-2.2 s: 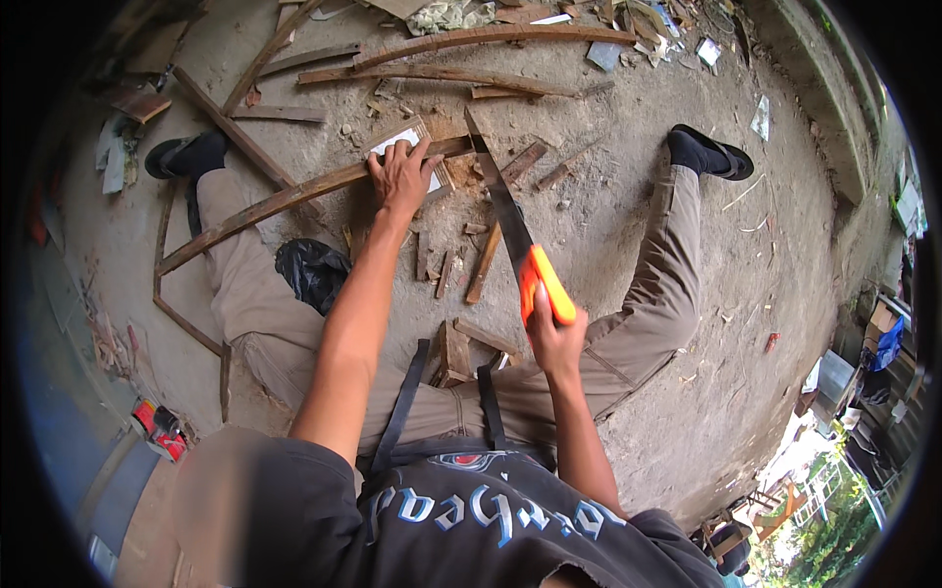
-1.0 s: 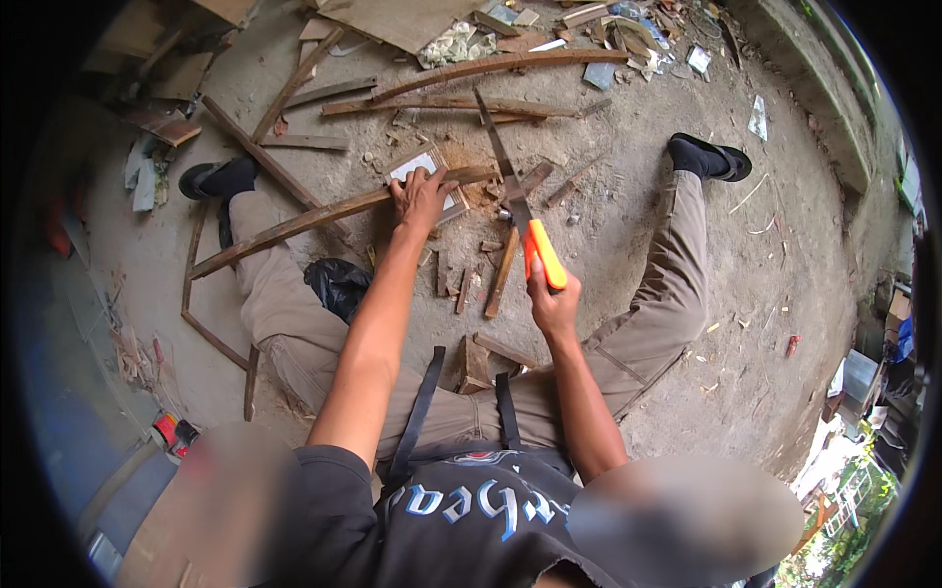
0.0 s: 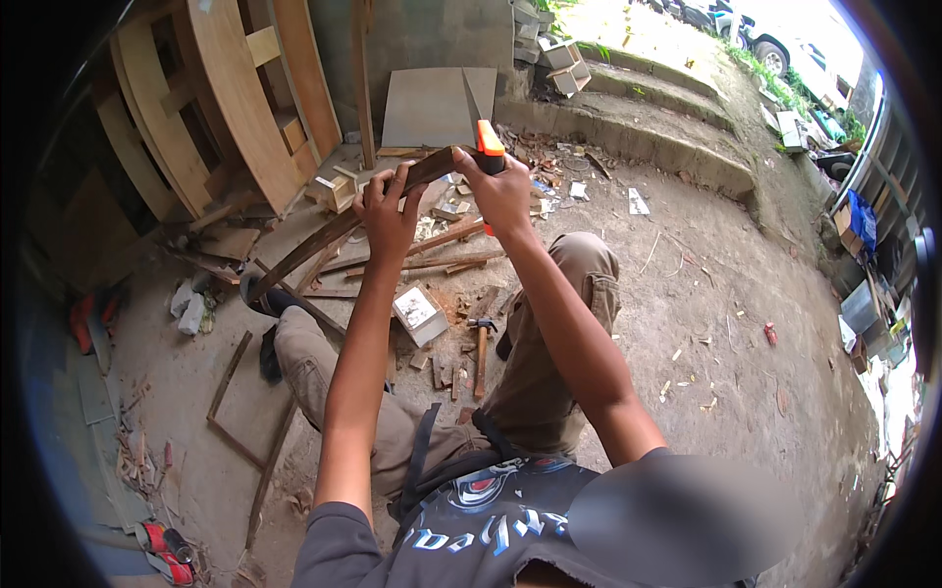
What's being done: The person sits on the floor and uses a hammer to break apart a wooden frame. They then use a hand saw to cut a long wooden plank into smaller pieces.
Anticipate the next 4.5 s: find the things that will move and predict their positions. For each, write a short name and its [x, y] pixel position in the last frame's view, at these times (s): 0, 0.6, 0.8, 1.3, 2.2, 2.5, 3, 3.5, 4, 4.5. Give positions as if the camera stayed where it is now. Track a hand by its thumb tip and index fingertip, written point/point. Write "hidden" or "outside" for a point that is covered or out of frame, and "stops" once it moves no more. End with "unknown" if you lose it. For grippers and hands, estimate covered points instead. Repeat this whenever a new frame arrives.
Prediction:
hand saw with orange handle: [484, 135] [451, 262] [452, 270] [494, 266] [482, 324] [479, 314] [480, 336] [487, 348] [493, 346] [499, 352]
long dark brown wooden plank: [347, 220] [354, 315] [369, 321] [382, 331] [390, 336] [386, 332] [387, 333] [389, 329] stops
left hand: [423, 187]/[409, 164] [423, 287]/[411, 274] [424, 299]/[413, 286] [441, 317]/[425, 305] [458, 311]/[449, 305] [457, 301]/[449, 301] stops
right hand: [459, 156]/[467, 163] [443, 265]/[450, 274] [440, 276]/[449, 290] [485, 285]/[495, 293] [486, 347]/[489, 351] [483, 334]/[490, 345] [480, 356]/[485, 360] [492, 375]/[492, 369] [496, 367]/[499, 369] [502, 374]/[507, 377]

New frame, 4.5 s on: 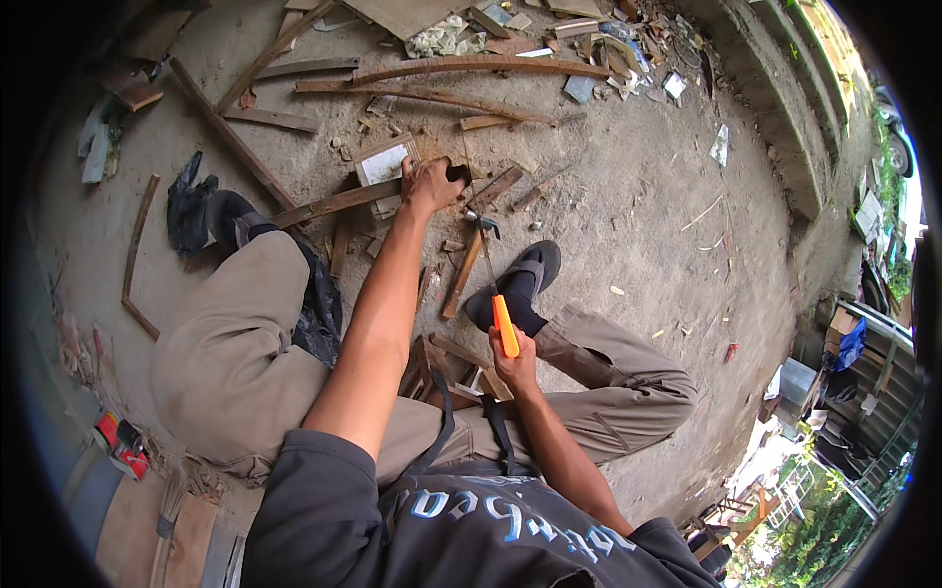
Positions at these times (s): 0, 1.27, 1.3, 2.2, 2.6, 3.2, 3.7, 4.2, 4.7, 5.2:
hand saw with orange handle: [496, 294] [503, 287] [503, 285] [495, 275] [494, 255] [491, 278] [495, 270] [504, 286] [501, 259] [497, 261]
right hand: [490, 331]/[495, 337] [499, 320]/[503, 326] [500, 317]/[504, 323] [492, 317]/[497, 325] [491, 296]/[497, 301] [487, 314]/[490, 322] [491, 309]/[497, 319] [501, 320]/[508, 331] [499, 297]/[506, 308] [492, 298]/[499, 308]

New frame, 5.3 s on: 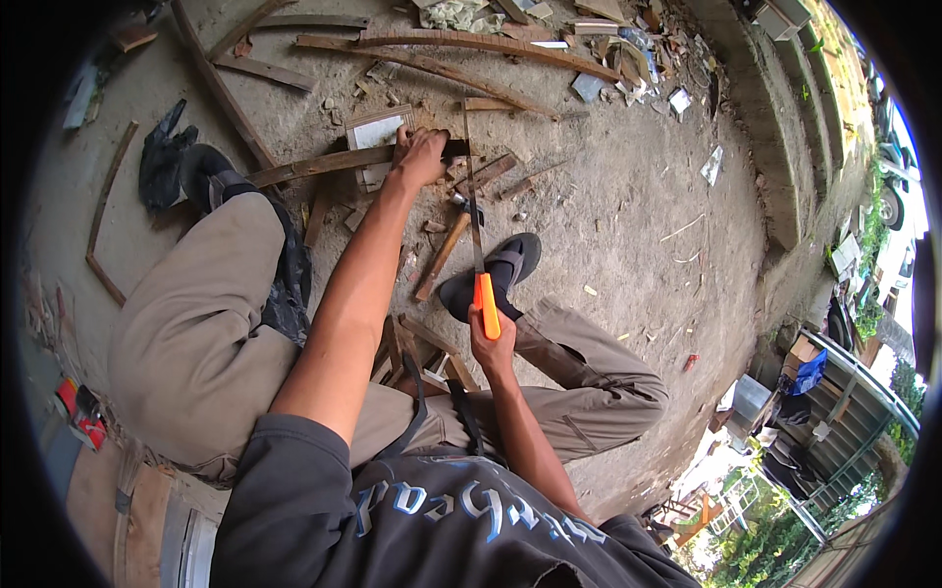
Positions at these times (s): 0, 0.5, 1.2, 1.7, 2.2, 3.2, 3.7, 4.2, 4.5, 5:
hand saw with orange handle: [480, 268] [483, 239] [500, 253] [495, 290] [486, 295] [528, 155] [473, 220] [477, 227] [483, 175] [483, 178]
left hand: [451, 157]/[439, 142] [447, 164]/[439, 148] [445, 162]/[436, 157] [432, 147]/[430, 155] [429, 145]/[432, 157] [447, 159]/[436, 148] stops
right hand: [472, 304]/[475, 310] [475, 275]/[483, 291] [503, 298]/[504, 307] [493, 332]/[495, 341] [481, 336]/[480, 350] [516, 205]/[517, 215] [466, 263]/[466, 265] [468, 270]/[470, 272] [479, 215]/[481, 229] [478, 224]/[480, 241]

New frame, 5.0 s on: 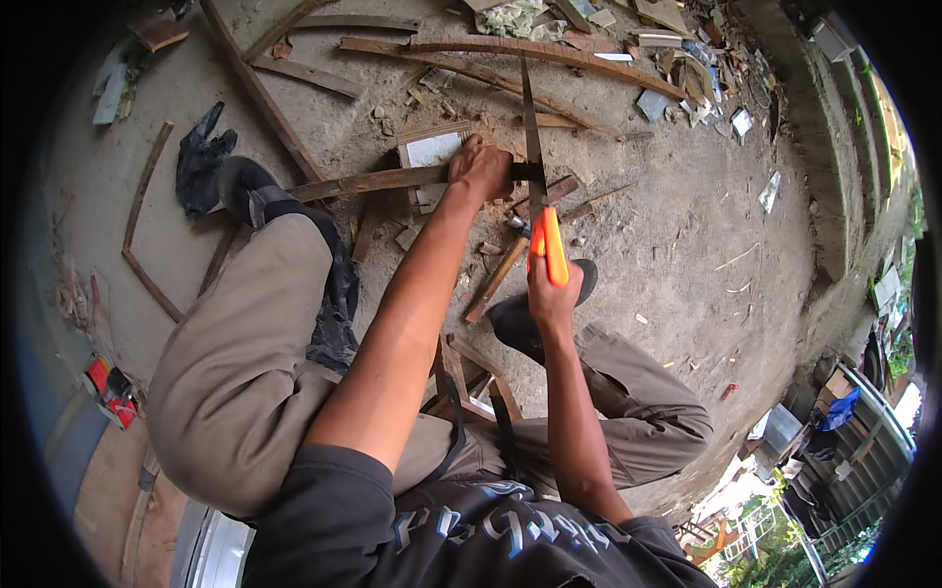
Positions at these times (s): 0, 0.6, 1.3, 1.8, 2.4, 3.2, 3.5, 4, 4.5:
hand saw with orange handle: [542, 206] [540, 193] [532, 315] [535, 318] [531, 322] [528, 314] [536, 217] [541, 231] [554, 234]
right hand: [534, 255]/[535, 273] [530, 237]/[532, 252] [523, 362]/[526, 372] [523, 362]/[526, 374] [519, 368]/[520, 376] [514, 366]/[514, 369] [523, 264]/[525, 281] [529, 281]/[532, 298] [553, 273]/[554, 268]

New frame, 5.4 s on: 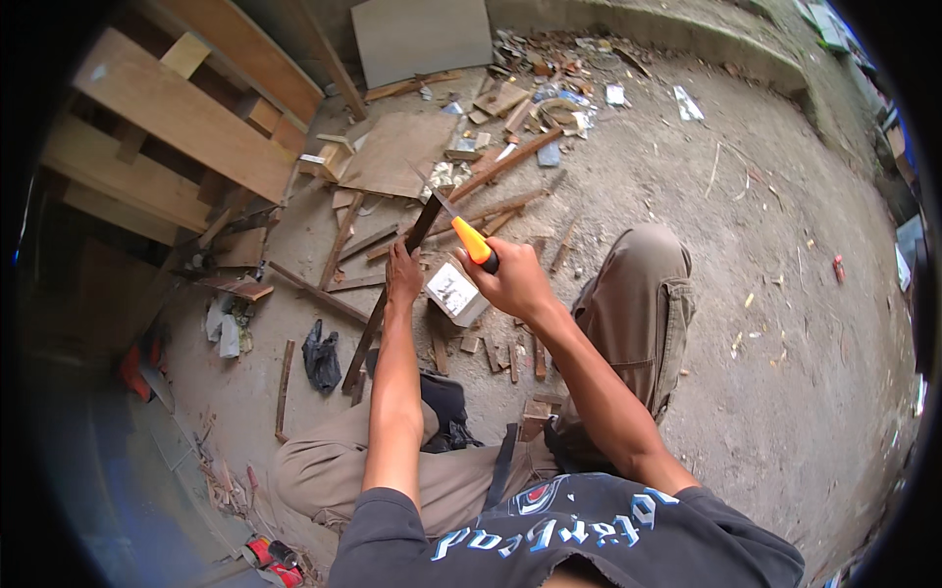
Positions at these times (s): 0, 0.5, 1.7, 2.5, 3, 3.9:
hand saw with orange handle: [462, 228] [462, 132] [518, 111] [475, 123] [501, 154] [725, 157]
long dark brown wooden plank: [386, 294] [330, 147] [388, 190] [426, 217] [358, 246] [478, 204]
left hand: [418, 249]/[406, 236] [345, 148]/[318, 134] [382, 199]/[359, 182] [420, 242]/[423, 222] [389, 220]/[406, 190] [354, 257]/[338, 250]
right hand: [462, 254]/[477, 255] [496, 190]/[506, 195] [489, 122]/[502, 131] [463, 133]/[475, 137] [469, 145]/[486, 147] [723, 125]/[714, 118]

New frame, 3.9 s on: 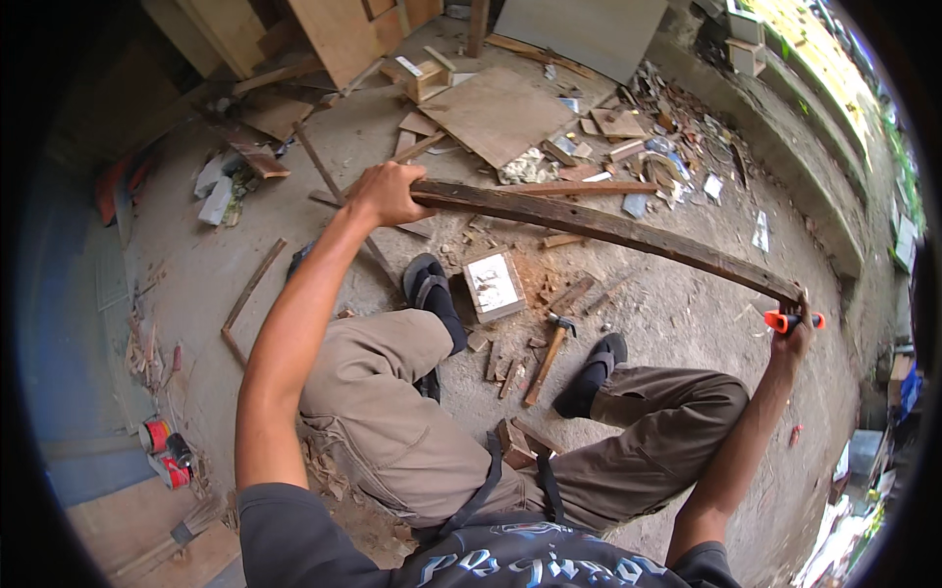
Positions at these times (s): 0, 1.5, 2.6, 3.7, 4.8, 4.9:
hand saw with orange handle: [787, 319] [739, 280] [688, 258] [695, 216] [719, 267] [711, 266]
long dark brown wooden plank: [567, 218] [514, 236] [544, 253] stops
long reddish wooden plank: [567, 188] [567, 188] [572, 178] [567, 206] [602, 137] [609, 136]
left hand: [430, 206]/[413, 186] [463, 246]/[462, 228] [515, 187]/[494, 192] [416, 252]/[403, 273] [403, 79]/[371, 44] [433, 75]/[374, 27]
right hand: [804, 297]/[799, 285] [751, 259]/[741, 273] [678, 295]/[692, 290] [728, 187]/[707, 187] [767, 250]/[751, 242] [753, 244]/[737, 237]

